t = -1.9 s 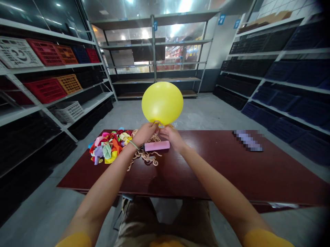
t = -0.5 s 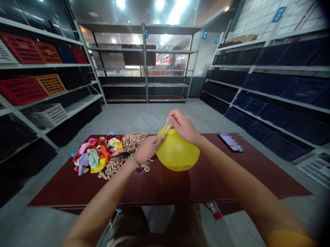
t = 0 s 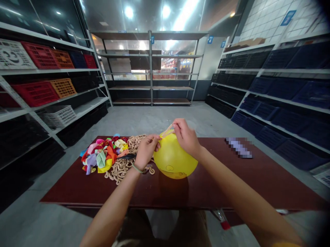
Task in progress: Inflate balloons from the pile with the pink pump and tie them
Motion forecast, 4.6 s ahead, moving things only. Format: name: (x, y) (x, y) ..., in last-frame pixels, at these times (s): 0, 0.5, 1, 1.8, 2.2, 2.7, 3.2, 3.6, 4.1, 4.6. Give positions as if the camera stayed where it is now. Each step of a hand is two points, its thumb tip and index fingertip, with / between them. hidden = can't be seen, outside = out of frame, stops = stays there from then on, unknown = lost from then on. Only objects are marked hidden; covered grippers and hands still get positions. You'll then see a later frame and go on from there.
yellow balloon: (175, 157) (169, 155) (176, 166) (184, 164) (184, 165) (182, 149) (168, 139) (163, 138) (157, 134) (158, 140)
short beige string: (168, 130) (163, 133) (158, 137) (158, 144) (155, 141) (154, 143) (153, 143) (151, 144) (148, 143) (140, 139)
left hand: (160, 136)/(161, 142) (156, 145)/(161, 142) (161, 148)/(160, 155) (161, 153)/(159, 165) (160, 147)/(159, 159) (155, 142)/(157, 154) (154, 140)/(156, 149) (155, 142)/(156, 143) (158, 146)/(156, 147) (152, 140)/(149, 143)
right hand: (174, 126)/(172, 126) (169, 126)/(165, 126) (159, 130)/(159, 130) (150, 137)/(153, 135) (152, 130)/(154, 130) (158, 142)/(156, 142) (162, 139)/(160, 141) (163, 143)/(163, 146) (158, 141)/(157, 144) (155, 141)/(154, 144)

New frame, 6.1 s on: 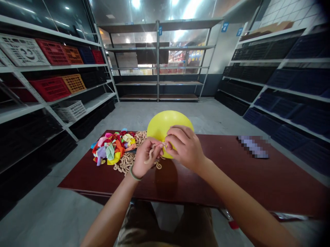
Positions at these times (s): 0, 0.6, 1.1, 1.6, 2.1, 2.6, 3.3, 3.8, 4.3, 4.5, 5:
yellow balloon: (170, 133) (170, 135) (170, 133) (174, 129) (169, 132) (169, 133) (178, 113) (197, 108) (187, 76) stops
short beige string: (156, 148) (156, 146) (158, 142) (160, 142) (158, 144) (158, 142) (168, 145) (186, 140) hidden hidden hidden
left hand: (162, 147)/(160, 146) (161, 145)/(158, 144) (160, 142)/(157, 142) (163, 143)/(162, 143) (162, 143)/(160, 144) (160, 141)/(159, 142) (173, 145)/(171, 147) (173, 142)/(168, 130) (169, 122)/(168, 115) (160, 127)/(162, 124) (117, 148)/(119, 145)
right hand: (169, 141)/(166, 143) (166, 141)/(167, 143) (174, 139)/(171, 139) (173, 142)/(169, 131) (173, 139)/(168, 140) (177, 138)/(171, 140) unknown

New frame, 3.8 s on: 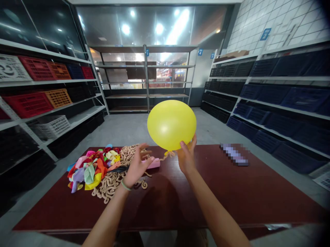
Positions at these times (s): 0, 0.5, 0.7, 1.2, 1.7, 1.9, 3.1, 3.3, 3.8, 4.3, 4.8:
yellow balloon: (172, 125) (161, 97) (161, 97) (161, 97) (161, 97) (161, 97) hidden hidden hidden hidden hidden
orange balloon: hidden hidden hidden (100, 171) (100, 169) (101, 169) (136, 153) (131, 153) (123, 151) (104, 155) (107, 155)
pink hand pump: (152, 163) (152, 163) (152, 163) (152, 163) (152, 163) (152, 163) (152, 163) (152, 163) (145, 166) (152, 165) (150, 167)
left hand: (155, 158)/(150, 145) (152, 137)/(152, 130) (144, 143)/(146, 139) (96, 169)/(100, 164) (87, 177)/(91, 174) (87, 177)/(91, 174) (137, 153)/(140, 150) (133, 151)/(136, 150) (128, 154)/(127, 153) (112, 153)/(110, 152) (114, 153)/(113, 153)
right hand: (180, 142)/(195, 132) (178, 134)/(183, 127) (171, 140)/(171, 138) (125, 159)/(124, 158) (102, 162)/(98, 162) (101, 162)/(98, 162) (146, 161)/(146, 159) (148, 161)/(147, 156) (151, 170)/(147, 163) (157, 170)/(154, 159) (154, 171)/(152, 161)

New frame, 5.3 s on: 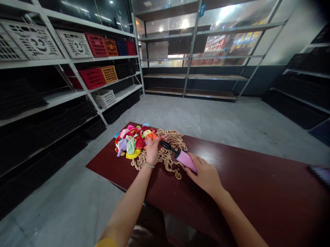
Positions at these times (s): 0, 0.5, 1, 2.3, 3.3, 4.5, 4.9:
orange balloon: (152, 137) (156, 136) (137, 111) (141, 109) (123, 102) (146, 129) (139, 129)
pink hand pump: (185, 160) (188, 158) (188, 158) (186, 157) (184, 159) (191, 157) (209, 156)
left hand: (159, 137)/(157, 133) (161, 129)/(165, 135) (150, 115)/(153, 123) (157, 118)/(159, 124) (142, 113)/(143, 119) (167, 139)/(171, 144) (160, 133)/(164, 138)
right hand: (189, 166)/(189, 154) (190, 165)/(191, 152) (190, 165)/(193, 154) (189, 165)/(191, 155) (189, 166)/(191, 157) (200, 164)/(198, 153) (222, 162)/(219, 152)

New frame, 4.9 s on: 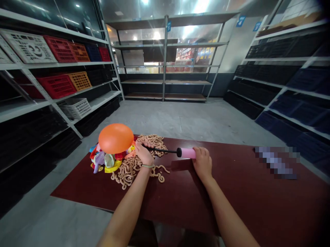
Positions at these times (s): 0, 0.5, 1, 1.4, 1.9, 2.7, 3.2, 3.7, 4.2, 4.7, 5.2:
orange balloon: (116, 139) (126, 135) (118, 138) (113, 139) (120, 141) (118, 128) (110, 145) (118, 136) (122, 133) (94, 145) (118, 137)
pink hand pump: (187, 153) (175, 154) (172, 156) (180, 153) (169, 156) (169, 155) (177, 154) (181, 153) (172, 155) (181, 153) (177, 153)
left hand: (139, 139)/(143, 143) (145, 140)/(149, 145) (141, 142)/(145, 146) (135, 141)/(138, 146) (144, 142)/(149, 147) (142, 140)/(147, 145) (138, 140)/(144, 145) (144, 139)/(148, 144) (146, 141)/(150, 146) (134, 138)/(140, 143) (142, 138)/(147, 142)
right hand: (197, 156)/(194, 148) (185, 159)/(181, 150) (183, 160)/(180, 151) (190, 156)/(186, 147) (178, 162)/(174, 152) (179, 161)/(174, 150) (186, 158)/(183, 150) (191, 156)/(186, 148) (179, 159)/(176, 151) (192, 156)/(188, 147) (189, 158)/(184, 148)

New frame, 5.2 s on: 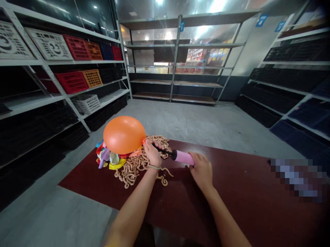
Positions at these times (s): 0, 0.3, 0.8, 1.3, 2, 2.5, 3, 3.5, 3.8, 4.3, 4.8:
orange balloon: (124, 135) (118, 136) (123, 133) (117, 136) (115, 136) (113, 135) (121, 134) (116, 135) (120, 133) (114, 136) (116, 130)
pink hand pump: (183, 157) (191, 159) (187, 157) (172, 158) (174, 158) (192, 159) (183, 158) (175, 160) (183, 159) (175, 160) (169, 158)
left hand: (148, 138)/(152, 143) (145, 140)/(149, 145) (148, 141)/(152, 145) (146, 142)/(151, 146) (146, 142)/(150, 146) (142, 141)/(146, 146) (148, 141)/(153, 146) (147, 143)/(152, 147) (146, 141)/(151, 146) (148, 142)/(152, 147) (141, 137)/(146, 140)
right hand: (195, 164)/(190, 153) (203, 164)/(199, 155) (199, 163)/(195, 152) (183, 166)/(179, 155) (186, 165)/(182, 154) (205, 162)/(201, 154) (193, 164)/(189, 155) (187, 166)/(183, 156) (193, 164)/(189, 155) (185, 167)/(182, 155) (177, 166)/(175, 153)

